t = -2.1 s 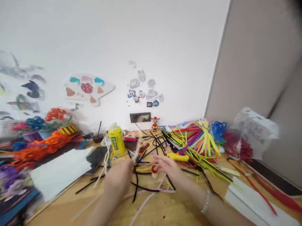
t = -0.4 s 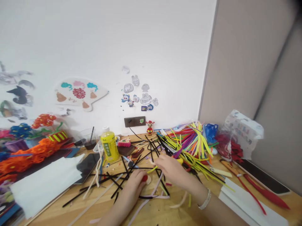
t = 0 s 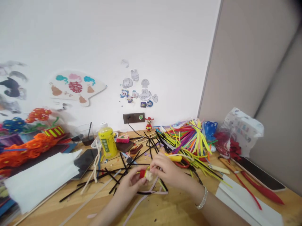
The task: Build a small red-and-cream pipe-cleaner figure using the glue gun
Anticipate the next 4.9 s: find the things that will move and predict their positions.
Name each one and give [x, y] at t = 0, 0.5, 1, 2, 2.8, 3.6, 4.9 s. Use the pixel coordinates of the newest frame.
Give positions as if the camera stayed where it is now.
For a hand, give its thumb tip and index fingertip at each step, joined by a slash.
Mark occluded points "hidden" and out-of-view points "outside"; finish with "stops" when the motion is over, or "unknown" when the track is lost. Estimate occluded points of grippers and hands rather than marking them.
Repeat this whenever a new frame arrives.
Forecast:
red, yellow and cream pipe-cleaner figure: [146, 175] [146, 177] [148, 179] [144, 177] [137, 169] [141, 175] [136, 169]
cream pipe cleaner: [163, 164] [169, 157] [159, 167] [164, 160] [171, 174] hidden [163, 167]
left hand: [148, 178]/[148, 170] [150, 182]/[149, 171] [152, 187]/[149, 175] [143, 181]/[145, 171] [137, 173]/[136, 166] [140, 179]/[144, 170] [139, 169]/[137, 166]
right hand: [149, 169]/[152, 174] [148, 173]/[149, 175] [150, 174]/[152, 173] [144, 175]/[145, 175] [146, 182]/[142, 185] [147, 174]/[143, 179] [145, 177]/[141, 180]

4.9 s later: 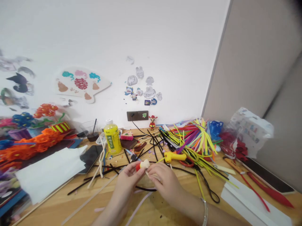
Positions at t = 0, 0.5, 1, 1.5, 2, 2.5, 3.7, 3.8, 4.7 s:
red, yellow and cream pipe-cleaner figure: [142, 166] [145, 168] [148, 175] [149, 176] [153, 180] [154, 180] [145, 172] [145, 174] [152, 182]
cream pipe cleaner: [169, 164] [175, 161] [155, 170] [158, 168] [157, 173] [159, 176] hidden hidden [156, 173]
left hand: [145, 166]/[142, 162] [145, 171]/[145, 165] [148, 178]/[152, 172] [153, 180]/[151, 174] [155, 185]/[156, 178] [155, 186]/[156, 179] [147, 175]/[149, 171] [146, 177]/[150, 172] [153, 188]/[154, 182]
right hand: [151, 174]/[147, 177] [152, 175]/[148, 180] [153, 171]/[152, 177] [154, 171]/[153, 174] [155, 174]/[156, 172] [152, 171]/[155, 174] [152, 173]/[153, 178] [152, 173]/[153, 178] [156, 167]/[156, 171]

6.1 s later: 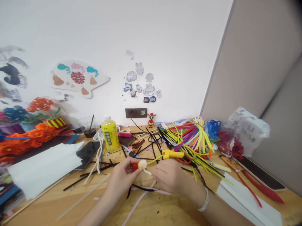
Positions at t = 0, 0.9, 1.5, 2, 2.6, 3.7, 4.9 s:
red, yellow and cream pipe-cleaner figure: [139, 166] [146, 176] [145, 170] [142, 165] [143, 167] [145, 171] [146, 168]
cream pipe cleaner: [148, 172] [154, 170] [152, 168] [147, 168] hidden hidden hidden
left hand: [142, 168]/[141, 165] [147, 181]/[149, 176] [147, 175]/[145, 168] [145, 169]/[141, 164] [147, 172]/[143, 167] [150, 175]/[146, 169] [151, 174]/[147, 165]
right hand: [154, 175]/[157, 180] [155, 165]/[156, 173] [150, 165]/[150, 173] [151, 172]/[151, 178] [152, 174]/[150, 177] [152, 174]/[148, 170] [151, 171]/[149, 165]

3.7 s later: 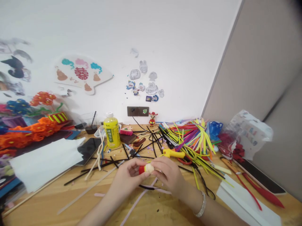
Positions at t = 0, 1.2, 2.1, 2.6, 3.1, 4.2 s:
left hand: [151, 174]/[147, 168] [152, 173]/[149, 164] [148, 169]/[146, 164] [148, 170]/[147, 162] [154, 171]/[149, 162] [153, 170]/[152, 165]
right hand: [154, 172]/[149, 168] [152, 170]/[150, 164] [152, 164]/[147, 164] [151, 166]/[151, 159] [155, 162]/[153, 165] [156, 163]/[154, 165]

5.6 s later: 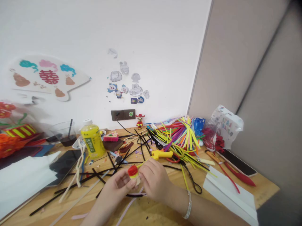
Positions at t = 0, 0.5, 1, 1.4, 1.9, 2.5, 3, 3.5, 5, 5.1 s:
red, yellow and cream pipe-cleaner figure: [134, 175] [131, 174] [132, 173] [134, 174] [129, 170] [124, 166] [123, 166] [120, 163] [121, 166] [122, 166]
yellow glue gun: [162, 154] [162, 154] [162, 154] [162, 154] [155, 154] [158, 147] [167, 140] [158, 143] [149, 156] [149, 156]
left hand: [138, 180]/[137, 173] [138, 180]/[131, 175] [139, 178]/[135, 171] [139, 179]/[137, 173] [131, 174]/[131, 166] [128, 168]/[128, 164] [128, 167]/[127, 164] [123, 165]/[124, 163] [123, 169]/[125, 160] [122, 169]/[124, 160]
right hand: [142, 174]/[140, 179] [139, 181]/[137, 186] [140, 171]/[139, 174] [142, 169]/[141, 174] [158, 155]/[154, 152] [159, 148]/[159, 147] [163, 137]/[160, 143] [155, 143]/[156, 151] [151, 158]/[152, 163] [150, 159]/[152, 163]

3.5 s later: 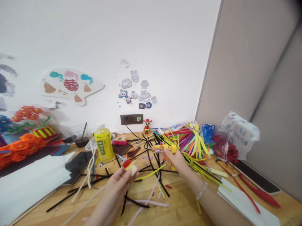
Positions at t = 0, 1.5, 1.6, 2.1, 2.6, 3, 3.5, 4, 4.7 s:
red, yellow and cream pipe-cleaner figure: [129, 167] [131, 170] [131, 170] [131, 170] [132, 169] [132, 172] [136, 178] [141, 182] [141, 182]
yellow glue gun: [166, 149] [158, 161] [158, 161] [158, 162] [159, 166] [163, 156] [169, 162] stops
left hand: [133, 169]/[133, 167] [133, 173]/[134, 164] [132, 173]/[134, 164] [133, 172]/[134, 164] [134, 171]/[133, 163] [133, 175]/[136, 165] [138, 183]/[139, 171] [145, 188]/[143, 176] [146, 187]/[145, 178]
right hand: [163, 149]/[163, 157] [160, 163]/[161, 169] [159, 164]/[160, 169] [159, 167]/[162, 167] [157, 173]/[164, 170] [163, 156]/[166, 156] [155, 164]/[153, 164] [150, 177]/[149, 181] [152, 178]/[150, 185]

